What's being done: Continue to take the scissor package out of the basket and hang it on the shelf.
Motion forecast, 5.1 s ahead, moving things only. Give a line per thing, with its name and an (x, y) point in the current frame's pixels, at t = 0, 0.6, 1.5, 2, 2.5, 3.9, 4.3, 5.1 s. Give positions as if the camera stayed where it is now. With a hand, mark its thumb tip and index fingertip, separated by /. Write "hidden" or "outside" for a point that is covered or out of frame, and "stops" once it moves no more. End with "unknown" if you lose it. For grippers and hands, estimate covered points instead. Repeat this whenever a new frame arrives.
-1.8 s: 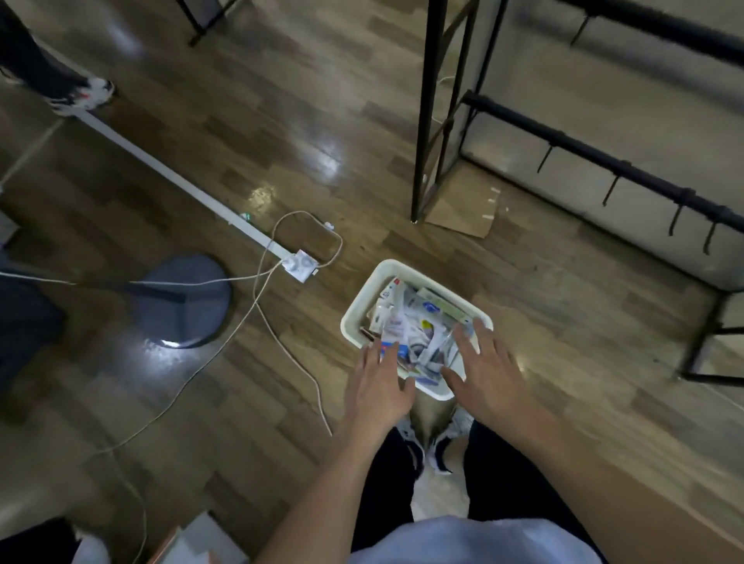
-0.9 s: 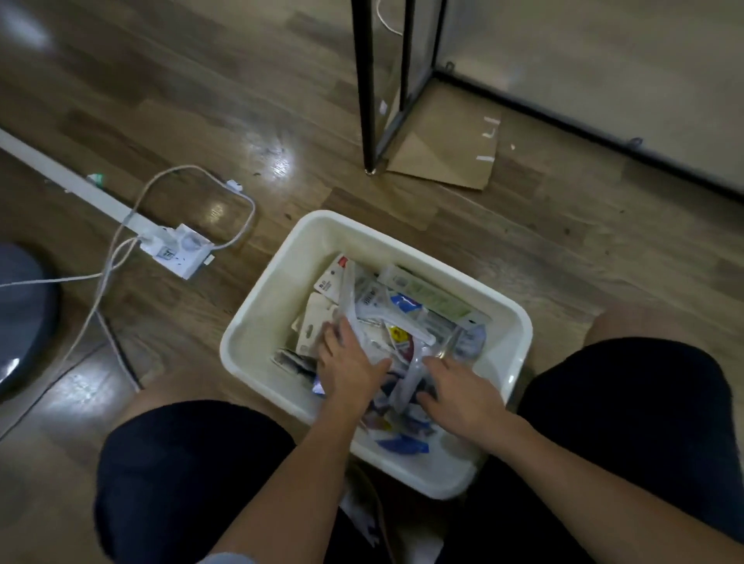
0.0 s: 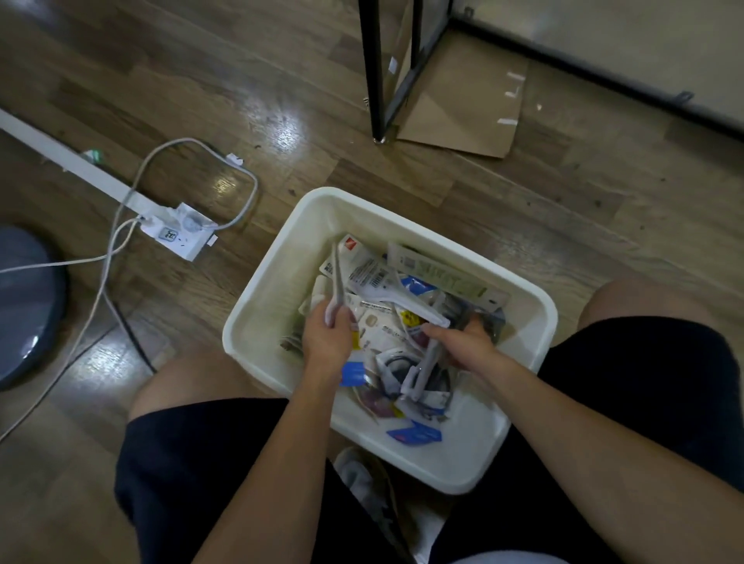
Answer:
red-handled scissors pack with blue header: (341, 309) hidden hidden hidden hidden hidden hidden (124, 554)
black-handled scissors pack, blue and white: (428, 363) (448, 357) (391, 329) (372, 335) (369, 335) (301, 322) hidden hidden
green carded scissors pack: (446, 280) (446, 280) (446, 280) (399, 261) (403, 297) (361, 348) (354, 338) (380, 345)
black-handled scissors pack, blue and white: hidden hidden hidden (337, 272) (337, 272) (365, 279) (354, 302) (340, 329)
red-handled scissors pack with blue header: hidden hidden hidden hidden hidden (402, 302) (402, 302) (412, 314)
left hand: (342, 312)/(351, 318) (372, 349)/(376, 339) (400, 332)/(403, 316) (380, 331)/(376, 321) (379, 339)/(375, 330) (367, 321)/(357, 336) (350, 301)/(376, 318) (371, 318)/(363, 326)
right hand: (418, 325)/(461, 314) (457, 346)/(452, 349) (398, 352)/(409, 361) (415, 312)/(412, 254) (430, 316)/(436, 333) (413, 314)/(410, 323) (412, 349)/(394, 330) (407, 342)/(434, 321)

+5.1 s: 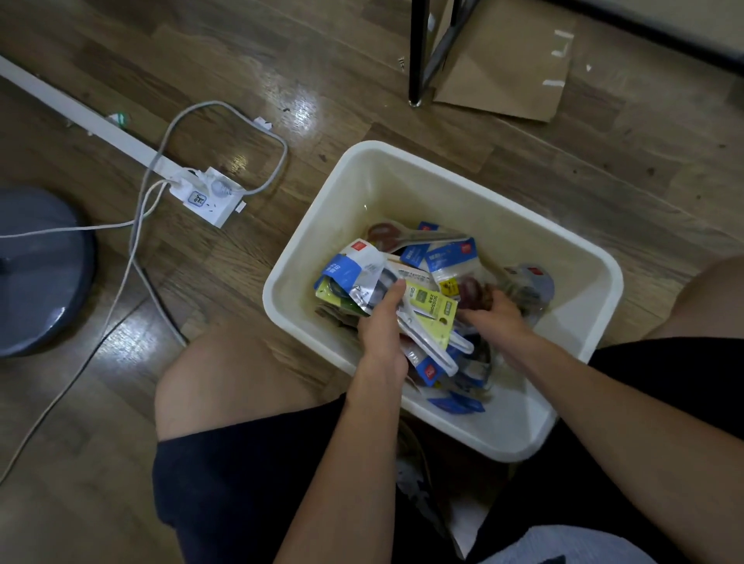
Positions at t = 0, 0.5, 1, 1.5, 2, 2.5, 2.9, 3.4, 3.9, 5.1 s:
red-handled scissors pack with blue header: (424, 365) (423, 368) (449, 369) hidden hidden hidden hidden hidden hidden hidden
green carded scissors pack: (421, 312) (428, 315) (461, 326) (465, 343) (536, 322) hidden hidden hidden hidden hidden
black-handled scissors pack, blue and white: (381, 293) (384, 291) (409, 286) (384, 265) (433, 170) hidden hidden hidden hidden hidden
red-handled scissors pack with blue header: (457, 279) (443, 279) (454, 250) (430, 289) (523, 224) hidden hidden hidden hidden hidden
left hand: (415, 282)/(400, 294) (416, 288)/(407, 293) (436, 267)/(434, 268) (452, 283)/(435, 271) (529, 229)/(495, 213) unknown
right hand: (447, 310)/(474, 291) (455, 296)/(469, 299) (466, 236)/(475, 233) (452, 294)/(460, 290) (524, 252)/(522, 257) unknown

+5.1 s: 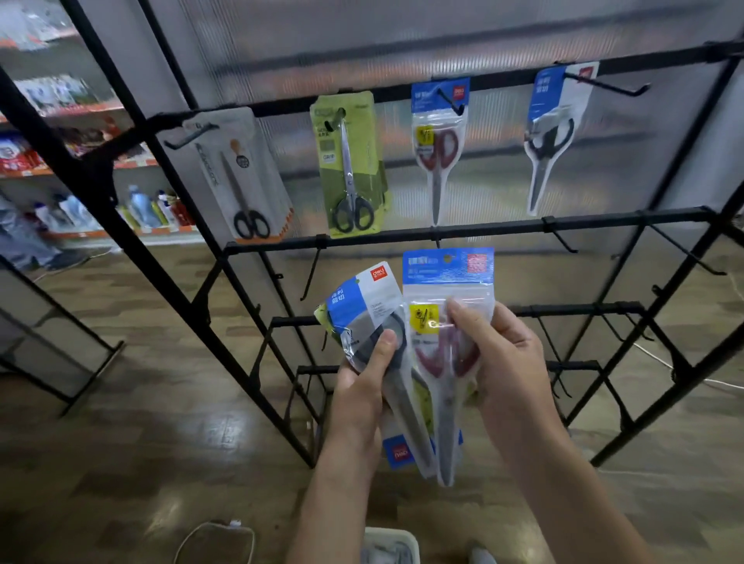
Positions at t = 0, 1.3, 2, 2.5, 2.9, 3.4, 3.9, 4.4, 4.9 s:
red-handled scissors pack with blue header: (401, 449) (432, 334) (432, 336) (426, 351) (430, 361) (480, 362) (512, 375) (554, 368) (560, 324)
black-handled scissors pack, blue and white: hidden hidden hidden hidden hidden hidden hidden (518, 236) (525, 209)
green carded scissors pack: (421, 401) (450, 286) (460, 295) (454, 308) (462, 320) (494, 321) (514, 331) (522, 305) (539, 264)
black-handled scissors pack, blue and white: (378, 347) (406, 272) (421, 275) (417, 290) (429, 301) (464, 297) (510, 294) (574, 266) (626, 168)
red-handled scissors pack with blue header: (448, 343) (458, 151) (463, 167) (451, 150) (439, 146) stops
left hand: (400, 336)/(394, 334) (422, 260)/(414, 267) (443, 257)/(434, 269) (432, 280)/(428, 283) (445, 287)/(435, 293) (475, 276)/(465, 281) (487, 274)/(491, 287) (519, 270)/(524, 277) (529, 237)/(528, 250)
right hand: (456, 305)/(442, 306) (464, 112)/(461, 114) (476, 121)/(470, 136) (455, 100)/(458, 119) (450, 107)/(469, 121) (465, 252)/(474, 246) (526, 248)/(523, 242) (601, 220)/(591, 223) (668, 101)/(640, 120)

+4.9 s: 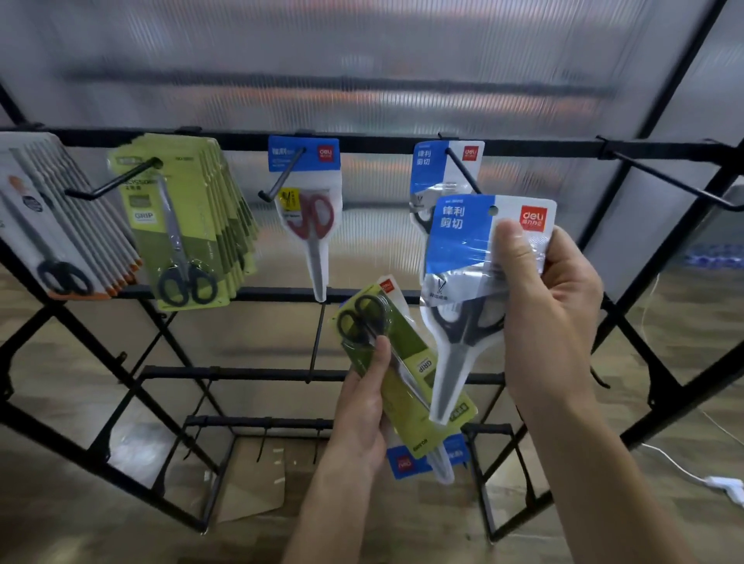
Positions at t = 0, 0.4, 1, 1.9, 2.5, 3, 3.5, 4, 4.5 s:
red-handled scissors pack with blue header: (414, 455) (420, 438) (413, 428) (388, 438) (370, 431) (341, 420) (264, 459) (182, 450) (188, 419)
black-handled scissors pack, blue and white: (395, 300) (404, 290) (390, 283) (379, 286) (339, 325) (302, 362) (203, 400) (117, 384) (132, 353)
green carded scissors pack: (403, 370) (410, 359) (398, 352) (385, 361) (356, 358) (355, 322) (262, 314) (116, 299) (141, 273)
black-handled scissors pack, blue and white: (474, 293) (489, 278) (456, 260) (437, 195) stops
left hand: (389, 341)/(400, 345) (399, 331)/(405, 335) (390, 327)/(394, 330) (383, 335)/(381, 337) (340, 345)/(351, 346) (327, 369)/(314, 352) (249, 417)/(236, 405) (162, 414)/(144, 386) (182, 374)/(168, 351)
right hand: (513, 226)/(490, 238) (523, 207)/(499, 221) (483, 195)/(470, 208) (419, 249)/(426, 261) (373, 375)/(390, 349) (368, 354)/(381, 331) (269, 289)/(280, 268) (96, 222)/(116, 248) (119, 203)/(127, 221)

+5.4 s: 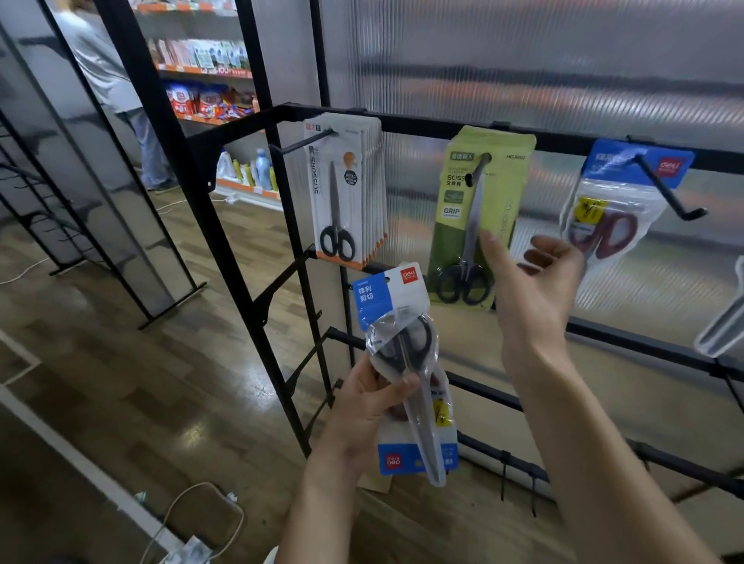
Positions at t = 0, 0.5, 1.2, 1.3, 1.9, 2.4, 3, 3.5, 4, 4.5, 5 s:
red-handled scissors pack with blue header: (410, 424) (454, 454) (582, 433) (609, 439) (671, 461) (667, 453) (661, 420) (656, 423) (602, 410) (569, 361) (693, 317)
black-handled scissors pack, blue and white: (405, 349) (463, 363) (660, 416) (701, 414) outside outside outside outside outside stops
left hand: (423, 382)/(414, 354) (452, 392)/(449, 359) (601, 405)/(601, 377) (625, 411)/(626, 383) (699, 428)/(681, 398) (693, 420)/(673, 391) (689, 391)/(674, 362) (683, 397)/(660, 365) (592, 375)/(583, 356) (540, 368)/(546, 360) (515, 372)/(525, 370)
right hand: (489, 232)/(529, 236) (482, 323)/(493, 312) outside/(741, 369) outside outside outside outside outside (721, 418)/(675, 408) (655, 391)/(664, 371) outside

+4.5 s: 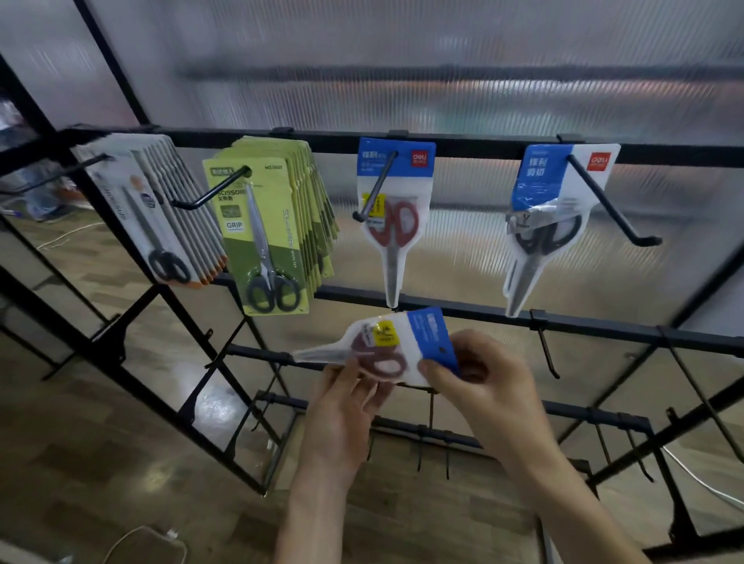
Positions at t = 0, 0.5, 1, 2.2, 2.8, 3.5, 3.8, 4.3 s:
red-handled scissors pack with blue header: (384, 348) (394, 306) (366, 295) (393, 219) (393, 219) (393, 219) (393, 219) hidden
left hand: (359, 359)/(372, 349) (343, 366)/(355, 362) (319, 367)/(330, 362) (318, 391)/(328, 380) (254, 542)/(255, 502) outside outside outside
right hand: (421, 367)/(423, 348) (404, 268)/(403, 251) (373, 247)/(377, 237) (374, 289)/(417, 268) (281, 533)/(309, 463) outside outside outside

